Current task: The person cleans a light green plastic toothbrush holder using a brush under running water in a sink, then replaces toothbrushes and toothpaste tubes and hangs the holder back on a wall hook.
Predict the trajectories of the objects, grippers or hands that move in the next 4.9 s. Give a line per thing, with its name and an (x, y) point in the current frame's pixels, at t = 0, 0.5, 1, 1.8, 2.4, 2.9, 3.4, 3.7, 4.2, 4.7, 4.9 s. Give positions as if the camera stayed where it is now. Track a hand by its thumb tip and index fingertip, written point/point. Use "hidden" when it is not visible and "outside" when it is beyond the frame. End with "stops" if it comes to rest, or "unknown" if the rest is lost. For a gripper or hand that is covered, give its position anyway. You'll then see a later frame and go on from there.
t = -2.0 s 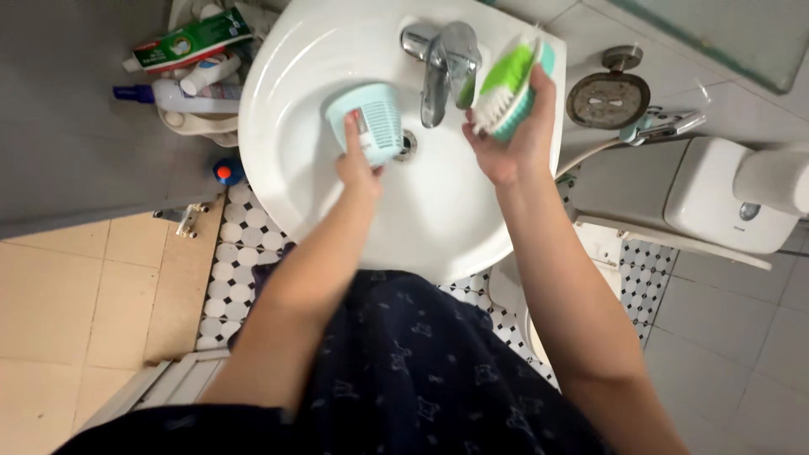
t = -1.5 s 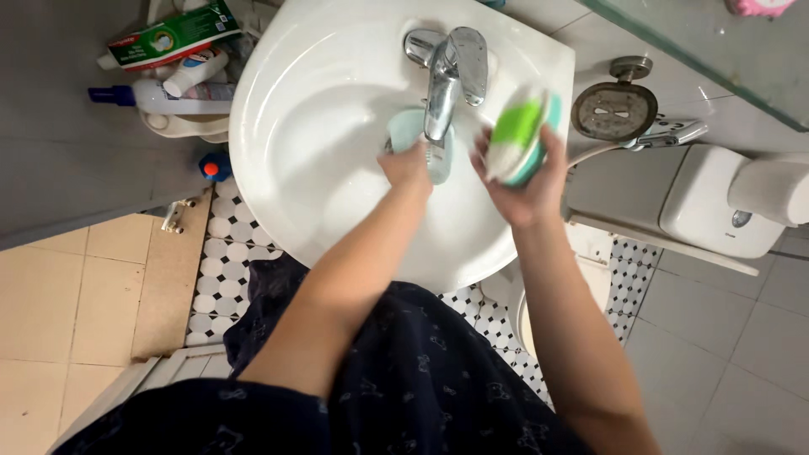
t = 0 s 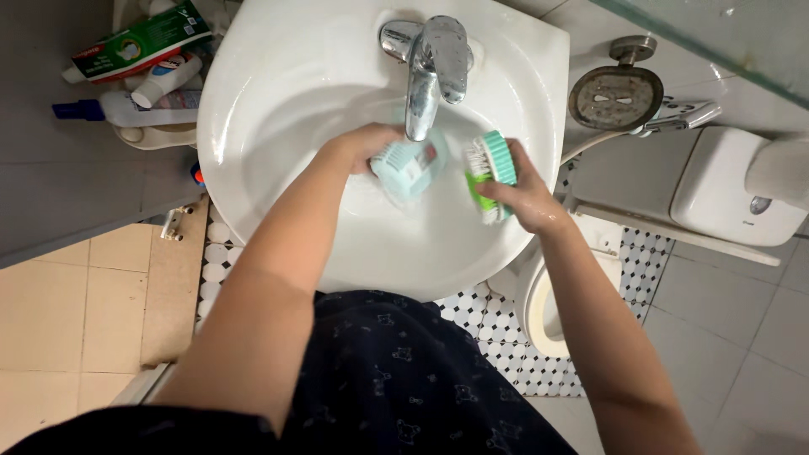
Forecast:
light green toothbrush holder: (407, 168) (394, 147) (345, 174) (342, 140) (484, 151) (448, 161) (412, 153) (439, 173) (446, 177) (474, 180) (469, 187)
green scrub brush: (490, 176) (446, 168) (506, 23) outside stops
chrome faucet lever: (447, 56) (447, 42) outside stops
black and white toothbrush: hidden hidden hidden hidden hidden hidden hidden (355, 189) (394, 167) (414, 166) (396, 176)
pink and white children's toothbrush: hidden hidden hidden hidden hidden hidden hidden outside outside hidden (486, 316)
left hand: (417, 135)/(420, 139) (376, 120)/(400, 119) (362, 171)/(330, 138) (351, 165)/(323, 108) (327, 186)/(345, 131) outside unknown
right hand: (481, 188)/(490, 142) (448, 181)/(450, 122) (497, 58)/outside (496, 23)/(515, 4) (546, 162)/(505, 75) (473, 163)/(474, 88) (358, 185)/(507, 140) (360, 191)/(525, 168) (385, 196)/(549, 180) (398, 198)/(580, 190) (388, 216)/(569, 167)

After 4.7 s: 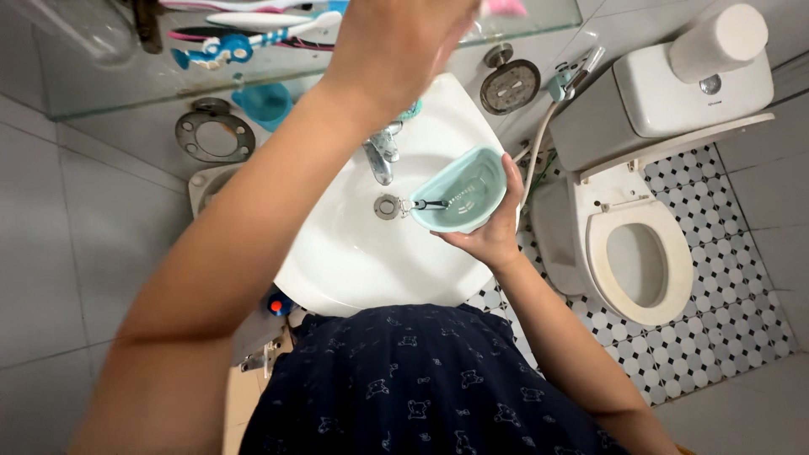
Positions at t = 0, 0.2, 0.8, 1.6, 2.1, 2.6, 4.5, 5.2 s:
light green toothbrush holder: (460, 192) (459, 196) (432, 204) (411, 196) (412, 209) (412, 199) (413, 194) (413, 206)
black and white toothbrush: (426, 205) (419, 214) (397, 228) (377, 218) (376, 237) (369, 217) (371, 216) (368, 230)
pink and white children's toothbrush: (501, 6) (453, 201) (414, 218) (390, 216) (385, 230) (380, 222) (386, 219) (380, 228)
bunch of blue children's and pink-black toothbrushes: (250, 44) (250, 44) (250, 44) (329, 143) (375, 200) (375, 190) (376, 188) (367, 214)
bunch of pink, blue-white and grey toothbrushes: (259, 13) (259, 13) (259, 13) (259, 13) (259, 13) (259, 13) hidden (387, 177)
left hand: (457, 26)/(453, 15) (426, 190)/(434, 187) (396, 184)/(401, 170) unknown
right hand: (431, 230)/(511, 160) (428, 239)/(499, 154) (420, 249)/(458, 158) (400, 242)/(445, 150) (393, 259)/(432, 162) (399, 247)/(439, 151) (398, 245)/(443, 151) (398, 255)/(438, 155)

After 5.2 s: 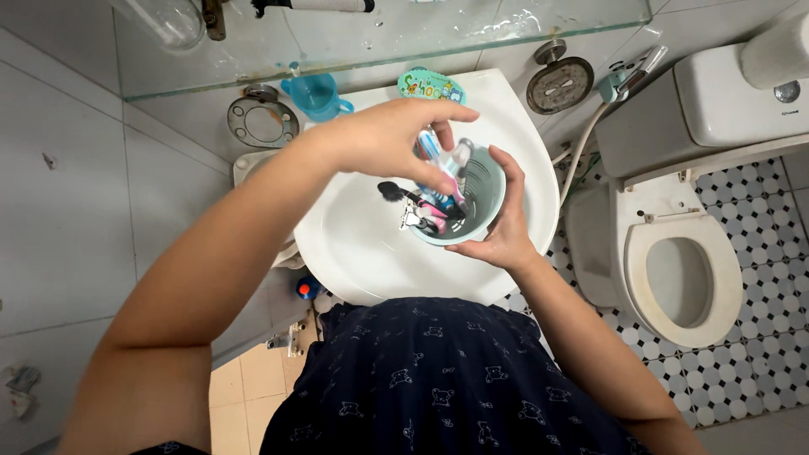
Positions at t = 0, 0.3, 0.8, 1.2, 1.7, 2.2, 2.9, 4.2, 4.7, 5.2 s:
light green toothbrush holder: (465, 200) (479, 194) (480, 192) (479, 191) (495, 185) (498, 187) (491, 188) (472, 163) (471, 186) (463, 201)
black and white toothbrush: (417, 220) (432, 210) (436, 205) (438, 204) hidden hidden hidden hidden (439, 206) hidden
pink and white children's toothbrush: (434, 217) (446, 207) (447, 202) (448, 204) hidden hidden hidden hidden (448, 205) (435, 208)
bunch of blue children's and pink-black toothbrushes: (423, 202) (442, 188) (443, 182) (443, 181) hidden hidden (446, 184) (425, 183) (441, 183) hidden
bunch of pink, blue-white and grey toothbrushes: (447, 167) (460, 158) (460, 154) (461, 152) (448, 149) (435, 146) (457, 158) (435, 152) (448, 150) hidden
bunch of teal-white and red-black toothbrushes: (316, 5) (316, 5) outside (410, 37) (493, 137) (506, 206) (496, 197) (483, 157) (493, 159) (485, 157)
left hand: (444, 194)/(476, 115) (389, 65)/(404, 14) (323, 15)/outside unknown
right hand: (445, 247)/(496, 150) (459, 239)/(510, 146) (461, 234)/(514, 145) (461, 232)/(513, 147) (451, 234)/(510, 147) (455, 236)/(515, 153) (463, 235)/(519, 152) (458, 215)/(494, 153) (466, 227)/(506, 145) (453, 228)/(498, 144)

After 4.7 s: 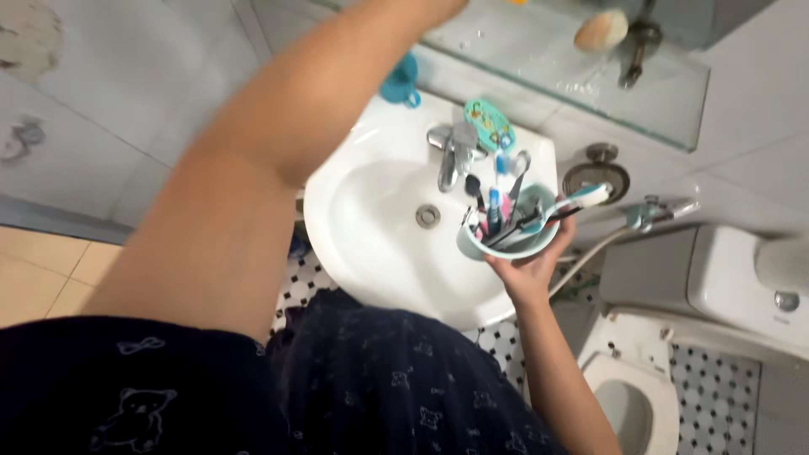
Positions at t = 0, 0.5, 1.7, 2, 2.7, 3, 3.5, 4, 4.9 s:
light green toothbrush holder: (512, 224) (497, 232) (480, 192) (469, 199) (459, 202) (470, 200) (442, 212) (406, 169) outside
bunch of blue children's and pink-black toothbrushes: (487, 206) hidden hidden hidden hidden hidden hidden (346, 115) hidden
bunch of pink, blue-white and grey toothbrushes: (511, 181) hidden (496, 153) (464, 163) (422, 164) (414, 159) (399, 150) (380, 138) hidden
bunch of teal-white and red-black toothbrushes: (556, 210) (546, 204) (534, 168) (513, 182) (500, 190) (516, 181) (488, 184) (484, 93) hidden
yellow razor: hidden hidden (436, 141) (422, 160) (403, 230) (415, 226) (392, 221) (363, 180) hidden
green toothpaste tube with small white tube: hidden hidden (314, 150) (291, 106) (403, 209) (393, 147) (508, 105) (460, 43) hidden
right hand: (489, 257)/(561, 205) (476, 252)/(555, 200) (456, 218)/(530, 170) (442, 229)/(515, 182) (421, 242)/(494, 185) (427, 241)/(501, 177) (422, 233)/(466, 171) (400, 197)/(471, 103) unknown

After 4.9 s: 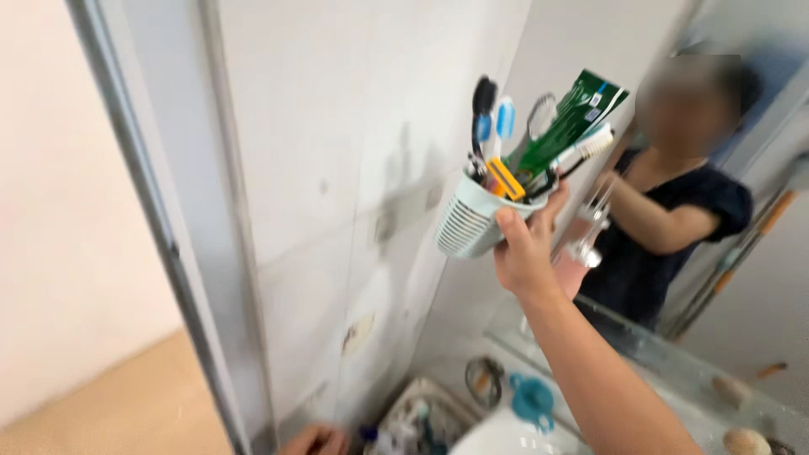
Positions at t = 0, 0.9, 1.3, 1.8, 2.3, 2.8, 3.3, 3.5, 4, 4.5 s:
light green toothbrush holder: (480, 215) (445, 231) (417, 277) (449, 236) (436, 257) (416, 269) (431, 244) (423, 241) (425, 227) (434, 236)
bunch of pink, blue-white and grey toothbrushes: (512, 130) (444, 204) (425, 226) (423, 225) (421, 223) (420, 222) hidden hidden hidden hidden
bunch of teal-white and red-black toothbrushes: (571, 158) (496, 194) (475, 236) (473, 234) (470, 232) (457, 236) (467, 220) (470, 213) (480, 197) (505, 202)
yellow razor: (503, 179) (441, 205) (419, 251) (460, 217) (430, 237) (408, 246) (460, 226) (452, 218) (458, 198) (462, 214)
green toothpaste tube with small white tube: (571, 120) (474, 191) (452, 221) (450, 224) (448, 228) (447, 232) hidden hidden hidden hidden
left hand: (346, 412)/(350, 413) outside (385, 433)/(383, 414) (459, 320)/(406, 261) (455, 335)/(405, 274) (446, 337)/(396, 285) (445, 317)/(410, 268) (444, 314)/(410, 260) (439, 303)/(401, 251) (444, 310)/(405, 258)
right hand: (500, 216)/(548, 169) (449, 232)/(486, 193) (428, 277)/(459, 238) (465, 241)/(485, 200) (446, 266)/(485, 222) (424, 276)/(471, 232) (458, 256)/(467, 217) (445, 247)/(442, 217) (450, 230)/(470, 207) (445, 241)/(499, 216)

